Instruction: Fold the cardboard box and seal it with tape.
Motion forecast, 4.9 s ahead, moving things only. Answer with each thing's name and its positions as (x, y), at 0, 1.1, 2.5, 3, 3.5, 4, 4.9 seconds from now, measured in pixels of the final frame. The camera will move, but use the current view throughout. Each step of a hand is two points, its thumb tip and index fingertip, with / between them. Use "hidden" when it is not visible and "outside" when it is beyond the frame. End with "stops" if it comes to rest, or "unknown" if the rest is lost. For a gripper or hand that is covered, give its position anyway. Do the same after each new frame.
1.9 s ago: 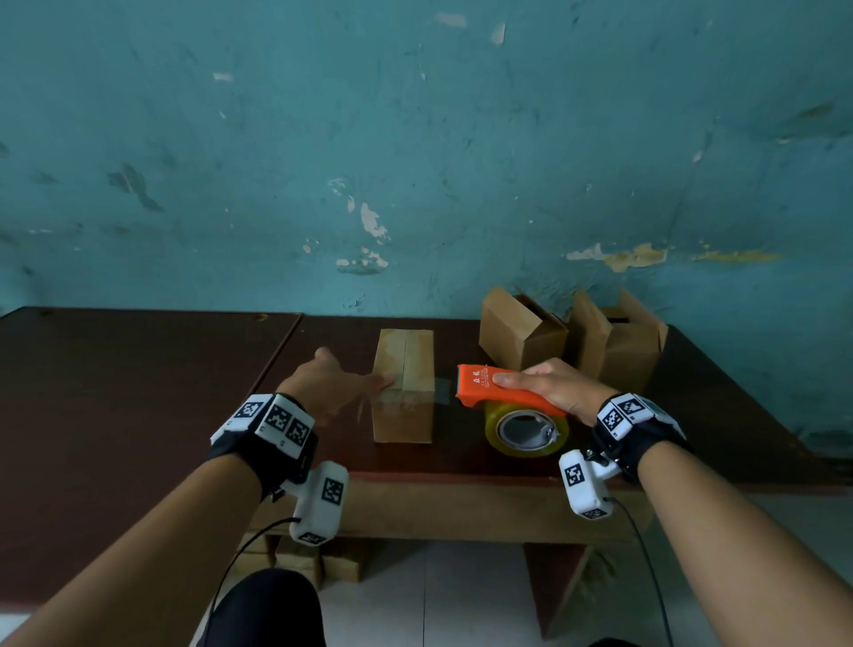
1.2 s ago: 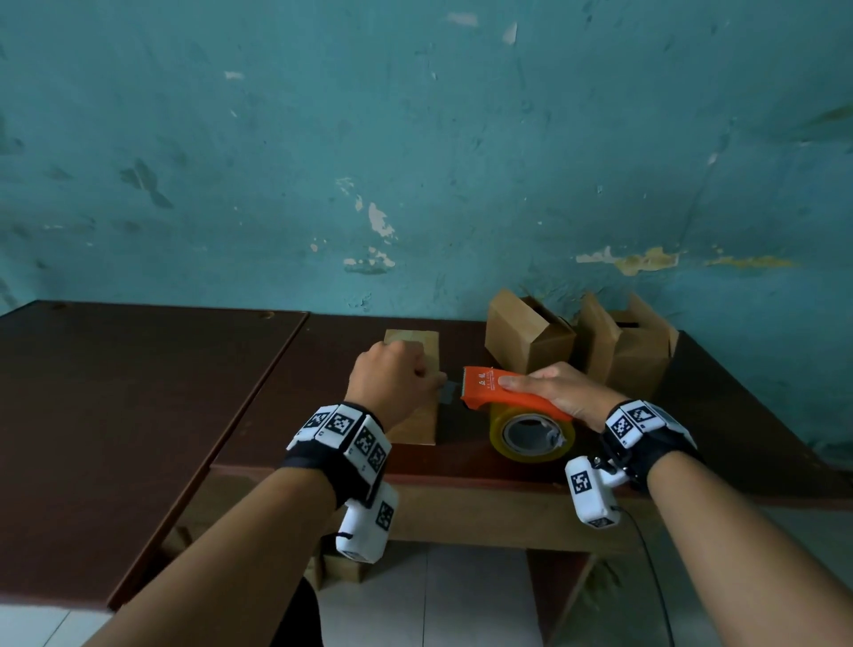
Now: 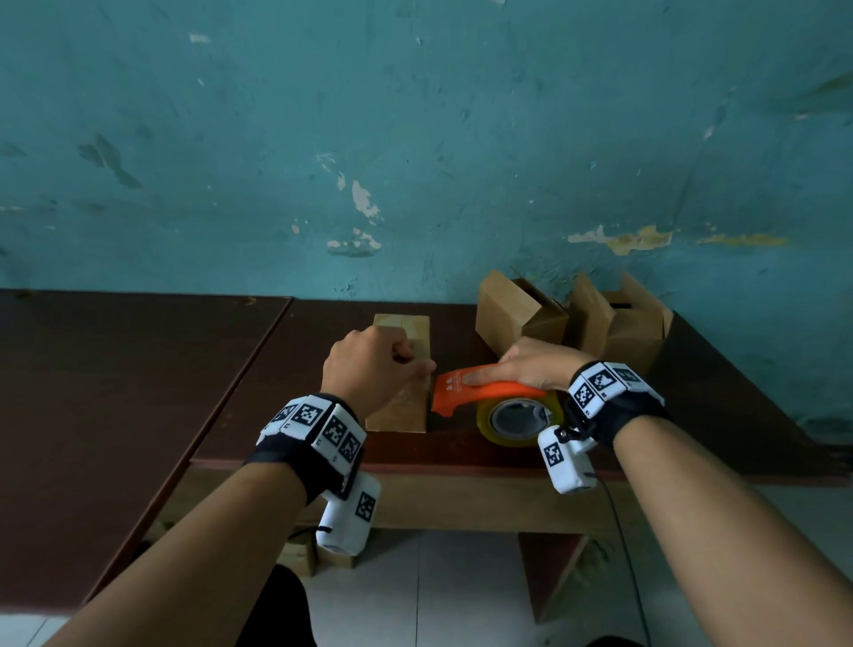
orange tape dispenser with tape roll: (504, 403) (523, 386) (501, 386) stops
left hand: (432, 358)/(404, 360) (411, 350)/(400, 365) (347, 365)/(360, 389) (356, 374)/(359, 376) (347, 362)/(342, 358) (351, 356)/(340, 353) (366, 363)/(367, 381)
right hand: (461, 370)/(505, 391) (500, 356)/(527, 382) (434, 365)/(427, 398) (435, 379)/(435, 373) (448, 375)/(443, 366) (467, 363)/(475, 356) (443, 360)/(448, 363)

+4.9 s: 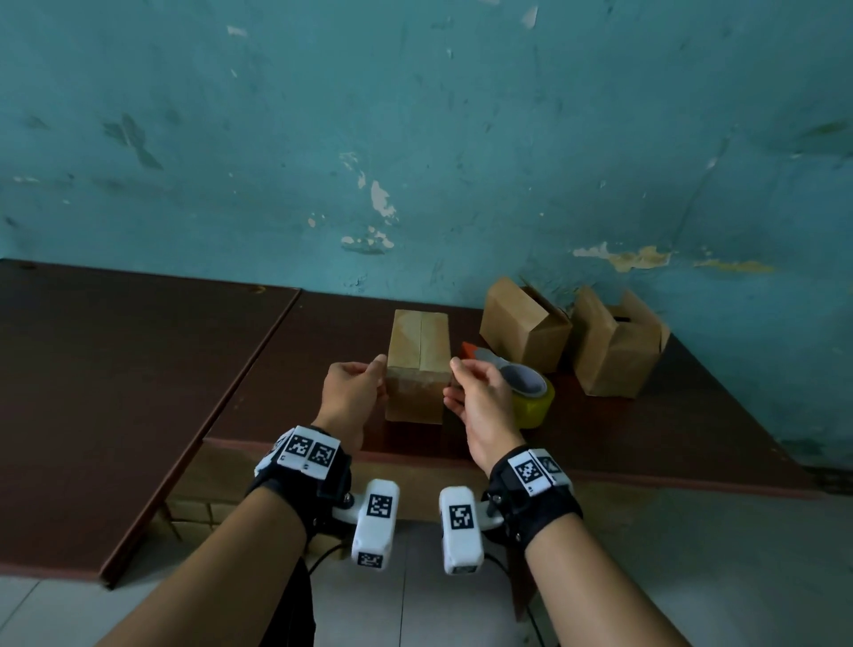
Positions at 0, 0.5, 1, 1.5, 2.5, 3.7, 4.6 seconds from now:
left hand: (381, 356)/(380, 374) (384, 358)/(384, 391) (379, 377)/(382, 390) (369, 372)/(377, 358) (391, 384)/(384, 369) (390, 366)/(389, 375) (398, 363)/(392, 379)
right hand: (456, 359)/(459, 362) (463, 361)/(457, 365) (458, 373)/(452, 371) (442, 373)/(440, 351) (429, 385)/(437, 366) (429, 374)/(435, 368) (436, 375)/(429, 379)

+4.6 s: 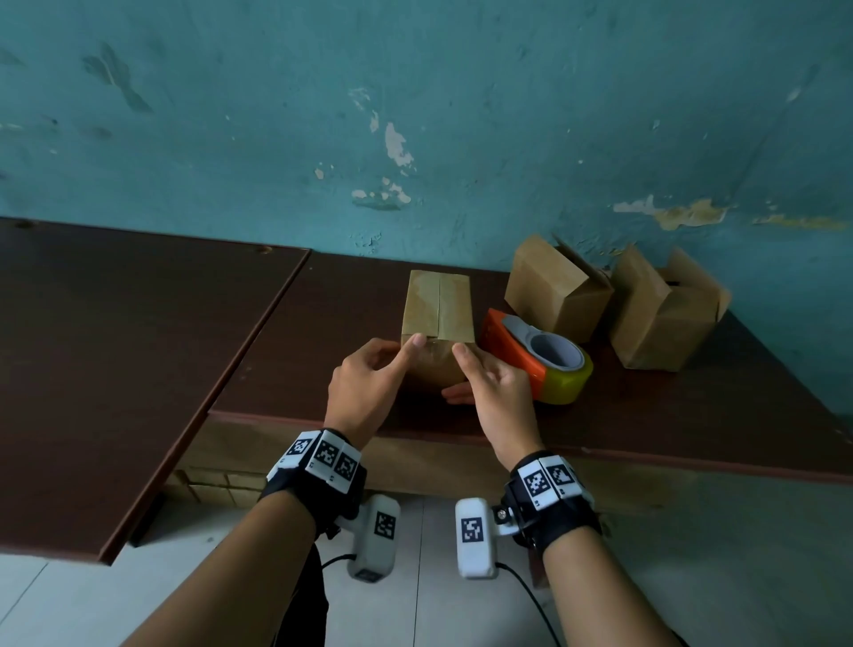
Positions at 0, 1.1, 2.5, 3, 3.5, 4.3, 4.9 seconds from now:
closed cardboard box: (437, 328) (439, 328) (438, 319) (426, 339) (431, 343) (418, 334) (431, 342)
orange tape dispenser with tape roll: (540, 358) (540, 358) (540, 358) (540, 358) (540, 358) (526, 344) (561, 351)
left hand: (419, 333)/(411, 350) (428, 347)/(408, 363) (395, 334)/(393, 348) (346, 314)/(363, 282) (369, 340)/(394, 308) (418, 355)/(410, 329) (435, 325)/(424, 295)
right hand: (461, 346)/(453, 350) (451, 352)/(453, 355) (420, 346)/(468, 307) (473, 348)/(468, 304) (486, 348)/(469, 298) (496, 348)/(532, 342) (554, 321)/(559, 353)

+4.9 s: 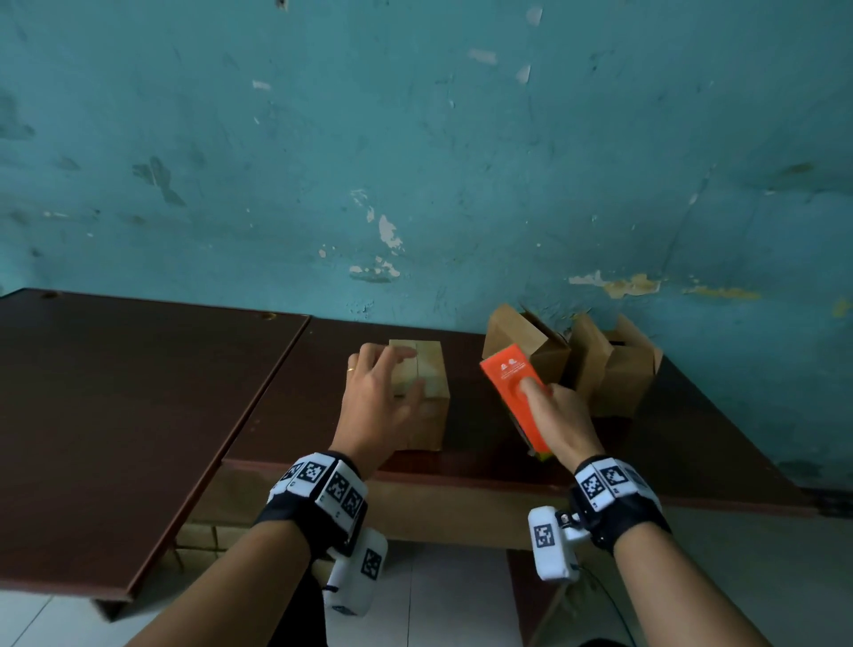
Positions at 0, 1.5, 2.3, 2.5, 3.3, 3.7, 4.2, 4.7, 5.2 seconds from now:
orange tape dispenser with tape roll: (521, 398) (496, 396) (496, 385) (500, 388) (523, 397) (525, 406) (520, 413) stops
left hand: (422, 379)/(413, 354) (435, 357)/(417, 335) (398, 347)/(381, 339) (391, 351)/(373, 344) (371, 362)/(354, 357) (375, 371)/(358, 365) (377, 376)/(365, 373) (412, 378)/(376, 395) (423, 382)/(359, 372)
right hand: (518, 375)/(525, 401) (474, 366)/(483, 391) (466, 355)/(488, 380) (470, 357)/(490, 383) (500, 371)/(514, 393) (502, 382)/(516, 403) (494, 388)/(509, 408) stops

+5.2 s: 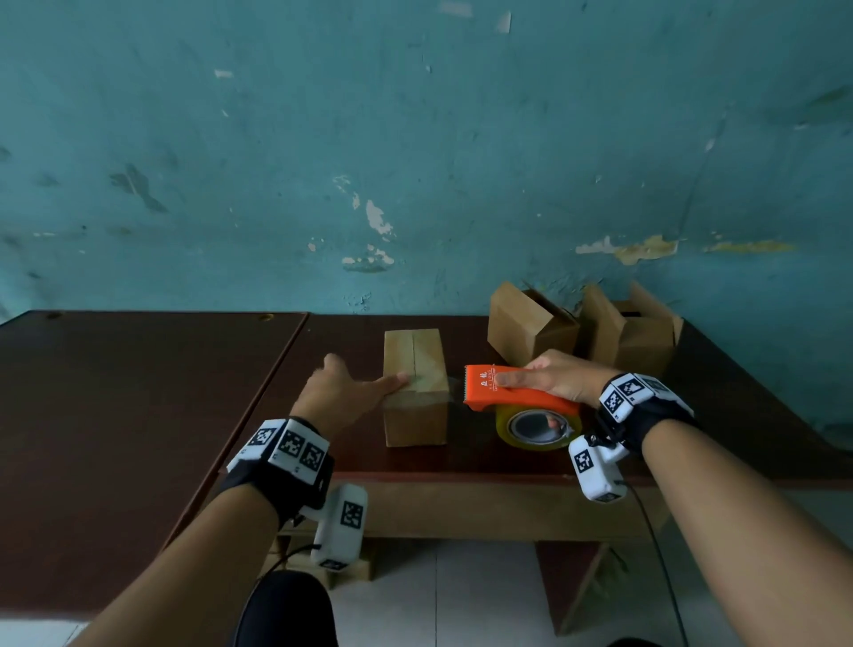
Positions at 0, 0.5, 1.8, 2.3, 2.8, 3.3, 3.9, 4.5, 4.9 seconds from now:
orange tape dispenser with tape roll: (526, 404) (527, 404) (545, 412) (517, 418) (516, 432) (546, 417) (514, 397) (535, 399) (535, 399)
left hand: (414, 376)/(352, 369) (437, 376)/(433, 392) (438, 369)/(441, 353) (442, 374)/(443, 355) (443, 372)/(442, 353) (443, 372)/(442, 356) (446, 371)/(443, 367) stops
right hand: (494, 380)/(511, 398) (495, 377)/(516, 399) (511, 385)/(538, 407) (468, 387)/(520, 414) (466, 400)/(515, 415) (504, 381)/(542, 413) (502, 390)/(515, 374) (473, 373)/(480, 390) (462, 384)/(457, 403)

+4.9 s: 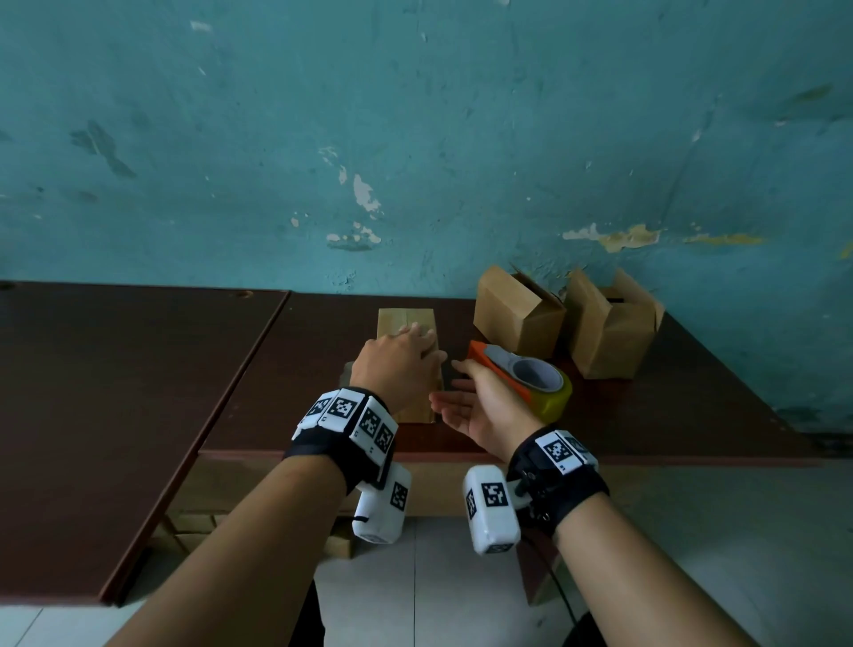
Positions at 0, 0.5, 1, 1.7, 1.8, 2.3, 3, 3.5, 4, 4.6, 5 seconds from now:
left hand: (438, 350)/(430, 346) (437, 354)/(431, 342) (439, 348)/(431, 344) (399, 335)/(401, 307) (366, 317)/(350, 305) (364, 338)/(356, 365) (361, 358)/(349, 372) (362, 363)/(365, 382) (363, 363)/(372, 351) stops
right hand: (452, 365)/(447, 384) (451, 377)/(458, 373) (478, 371)/(488, 363) (432, 356)/(436, 368) (433, 357)/(439, 368) (431, 350)/(437, 363) (431, 354)/(433, 375) (430, 354)/(431, 378) (440, 350)/(426, 373) (442, 370)/(430, 377) (442, 366)/(433, 377)

